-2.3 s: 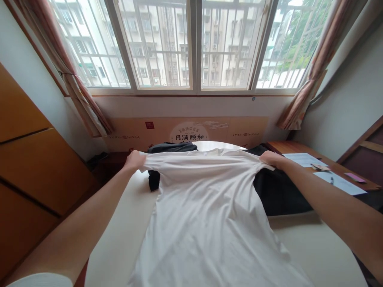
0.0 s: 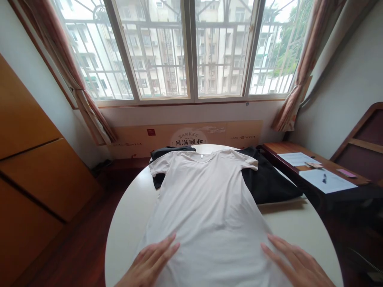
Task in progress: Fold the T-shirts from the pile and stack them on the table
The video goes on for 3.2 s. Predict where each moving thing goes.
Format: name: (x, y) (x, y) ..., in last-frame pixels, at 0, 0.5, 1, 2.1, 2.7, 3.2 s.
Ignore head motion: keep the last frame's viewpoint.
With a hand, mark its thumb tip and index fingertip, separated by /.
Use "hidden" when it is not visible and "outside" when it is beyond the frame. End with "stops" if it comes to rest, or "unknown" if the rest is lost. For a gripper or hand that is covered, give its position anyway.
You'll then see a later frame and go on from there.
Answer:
white T-shirt: (206, 211) (206, 209) (205, 204) (207, 203) (209, 202) (212, 203)
left hand: (167, 284)/(179, 245) (175, 163)/(173, 158) (176, 164)/(171, 156) (201, 181)/(196, 168) stops
right hand: (276, 282)/(263, 245) (235, 163)/(236, 159) (229, 153)/(230, 148) (188, 156)/(186, 154) (194, 150)/(197, 149) (247, 157)/(251, 157)

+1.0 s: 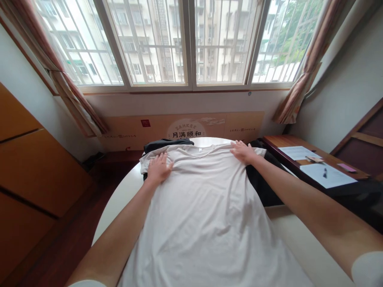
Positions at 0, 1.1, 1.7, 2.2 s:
left hand: (171, 161)/(166, 152) (200, 181)/(194, 166) stops
right hand: (231, 149)/(232, 143) (185, 152)/(183, 149) (192, 145)/(195, 143) (251, 153)/(256, 153)

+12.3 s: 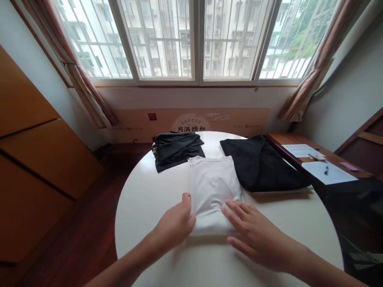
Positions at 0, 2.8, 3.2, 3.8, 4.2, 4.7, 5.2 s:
white T-shirt: (214, 194) (290, 153) (270, 158) (268, 157) (264, 166) stops
black Nike T-shirt: (177, 150) (177, 150) (177, 150) (177, 150) (174, 149) (183, 147) (198, 194)
left hand: (191, 213)/(188, 197) (245, 128)/(242, 129) (257, 178)/(244, 164) (256, 192)/(254, 183) (199, 154)/(201, 149) (183, 134)/(185, 133) (177, 145)/(176, 147)
right hand: (229, 234)/(220, 209) (280, 124)/(278, 129) (257, 153)/(262, 150) (237, 156)/(242, 148) (237, 155)/(242, 148) (238, 154)/(243, 147) (251, 147)/(258, 155)

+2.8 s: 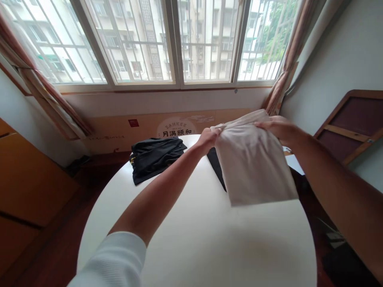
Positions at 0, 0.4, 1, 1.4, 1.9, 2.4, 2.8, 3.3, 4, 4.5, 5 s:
white T-shirt: (254, 161) (242, 162) (231, 163) (228, 179) stops
black Nike T-shirt: (157, 158) (157, 158) (157, 158) (154, 159) (163, 157) (177, 208) (181, 206) (165, 213) (186, 212) (175, 193) (175, 194)
left hand: (220, 133)/(219, 134) (237, 182)/(224, 169) (235, 198)/(234, 188) (178, 163)/(180, 157) (158, 144)/(160, 143) (143, 161)/(145, 162) (149, 155)/(148, 152) (206, 216)/(208, 207) (123, 168)/(127, 170) (160, 167)/(153, 166) (139, 221)/(133, 223)
right hand: (252, 127)/(252, 132) (237, 155)/(242, 151) (218, 160)/(224, 151) (219, 160)/(223, 151) (220, 158)/(224, 150) (223, 154)/(232, 161) (216, 155)/(212, 154) (208, 198)/(208, 185) (242, 167)/(240, 171) (206, 159)/(217, 160) unknown

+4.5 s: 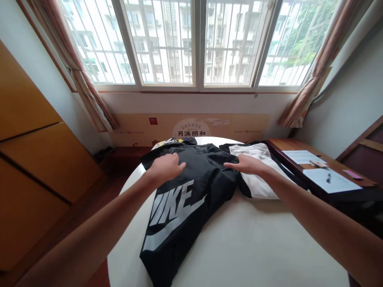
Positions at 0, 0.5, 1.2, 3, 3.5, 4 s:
black Nike T-shirt: (191, 190) (190, 191) (188, 181) hidden (209, 202) (211, 195)
left hand: (184, 162)/(177, 161) (162, 209)/(156, 209) (162, 196)/(162, 197) unknown

